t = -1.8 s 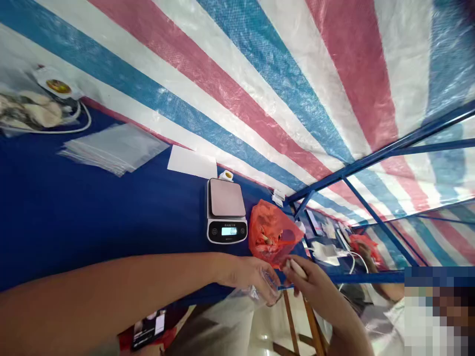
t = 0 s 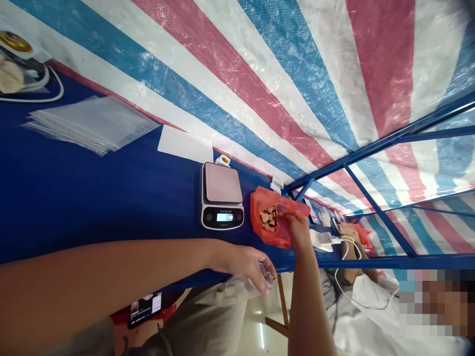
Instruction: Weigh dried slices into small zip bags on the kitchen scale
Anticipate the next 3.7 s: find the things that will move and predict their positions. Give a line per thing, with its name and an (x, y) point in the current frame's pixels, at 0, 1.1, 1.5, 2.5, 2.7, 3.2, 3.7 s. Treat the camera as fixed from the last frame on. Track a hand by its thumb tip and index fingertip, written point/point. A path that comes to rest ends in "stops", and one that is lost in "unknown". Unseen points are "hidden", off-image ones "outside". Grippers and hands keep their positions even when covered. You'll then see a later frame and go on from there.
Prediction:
small clear zip bag: (251, 283) (250, 285) (238, 289) (243, 282) (243, 282) (252, 274) (249, 237)
left hand: (265, 311)/(274, 280) (265, 308)/(274, 280) (265, 305)/(274, 279) (257, 282)/(273, 266) (256, 280)/(274, 266) (270, 230)/(277, 261) (270, 252)/(264, 253)
right hand: (287, 211)/(286, 210) (265, 210)/(262, 213) (261, 210)/(260, 218) (264, 255)/(257, 255) (265, 258)/(255, 257) (281, 271)/(277, 276) (291, 232)/(286, 233)

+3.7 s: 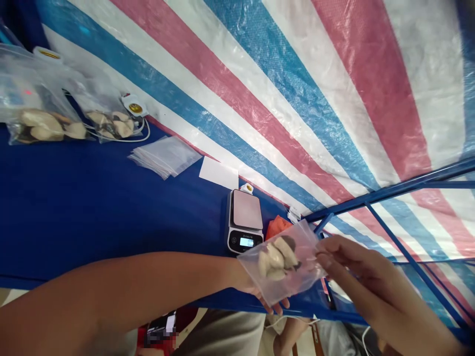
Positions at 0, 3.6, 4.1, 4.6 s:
small clear zip bag: (281, 262) (85, 125) stops
small clear zip bag: hidden hidden (174, 145) (270, 302)
right hand: (318, 263)/(312, 264) (123, 106)/(128, 105) (193, 150)/(189, 154) (297, 286)/(296, 291)

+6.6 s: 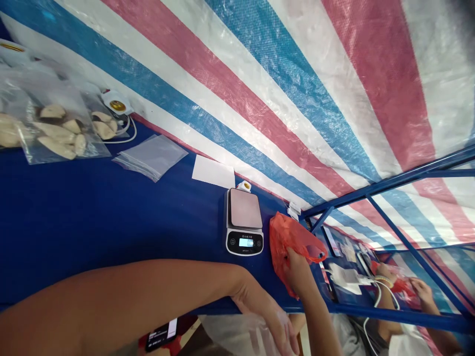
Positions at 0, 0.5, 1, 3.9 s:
small clear zip bag: (239, 335) (245, 329) (258, 316) (255, 309)
pale dried slice: hidden (292, 245) (302, 249) hidden
left hand: outside (285, 355)/(295, 346) (290, 326)/(295, 306) (298, 308)/(297, 308)
right hand: (288, 260)/(280, 255) (284, 245)/(288, 245) (294, 253)/(290, 247) (285, 230)/(285, 224)

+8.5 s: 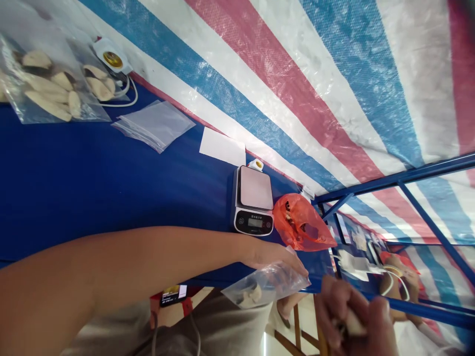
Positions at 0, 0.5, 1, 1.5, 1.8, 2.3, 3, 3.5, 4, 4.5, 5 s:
small clear zip bag: (267, 284) (271, 284) (275, 284) (276, 283) (277, 283) (304, 218) (262, 191) stops
pale dried slices with dark rind: (353, 324) (339, 296) (327, 272) (317, 251) (327, 254) hidden hidden hidden hidden hidden hidden
left hand: (309, 281)/(303, 279) (313, 276)/(314, 280) (312, 284)/(312, 293) (316, 274)/(320, 285) (320, 274)/(330, 290) (368, 242)/(381, 221) (255, 131)/(250, 131) (229, 154)/(213, 159) (232, 149)/(223, 161) (221, 150)/(218, 169) (224, 148)/(220, 170)
right hand: (385, 302)/(342, 327) (312, 245)/(319, 268) (303, 249)/(315, 276) (312, 234)/(303, 233) (320, 238)/(309, 231) (319, 244)/(311, 241) (288, 229)/(284, 221) (283, 229)/(284, 227) (282, 229)/(284, 228) (283, 231)/(284, 229) (284, 233)/(284, 227)

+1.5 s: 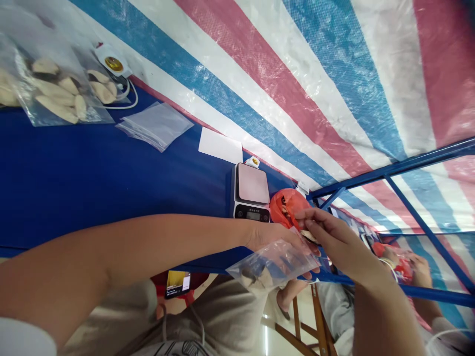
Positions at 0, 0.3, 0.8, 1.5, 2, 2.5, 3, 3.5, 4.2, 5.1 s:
small clear zip bag: (273, 266) (274, 265) (295, 206) (259, 186) stops
left hand: (307, 254)/(311, 265) (311, 254)/(319, 268) (346, 219)/(359, 204) (251, 129)/(246, 129) (227, 152)/(212, 157) (230, 146)/(221, 158) (219, 148)/(217, 165) (221, 146)/(218, 166) (241, 163)/(233, 170) (233, 152)/(226, 158)
right hand: (303, 220)/(296, 221) (310, 222)/(301, 218) (311, 230)/(304, 229) (283, 221)/(280, 214) (280, 221)/(281, 219) (278, 221)/(280, 220) (279, 223)/(280, 221) (280, 224)/(280, 219) (287, 199)/(279, 207) (294, 206)/(280, 212)

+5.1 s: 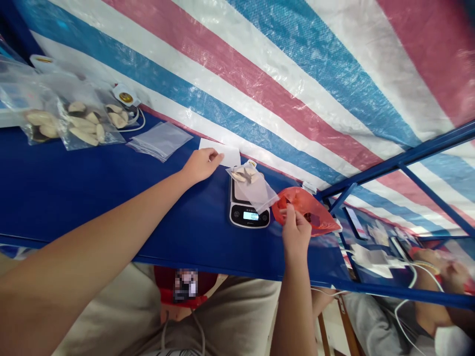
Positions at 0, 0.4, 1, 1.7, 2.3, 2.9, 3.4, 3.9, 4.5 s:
left hand: (226, 156)/(220, 162) (216, 152)/(216, 160) (217, 155)/(216, 162) (217, 155)/(216, 163) stops
right hand: (288, 202)/(278, 210) (282, 216)/(278, 217) (293, 220)/(289, 223) (304, 224)/(296, 226) (307, 225)/(292, 228) (307, 209)/(297, 220) (305, 196)/(303, 208) (308, 195)/(305, 205) (307, 196)/(304, 201)

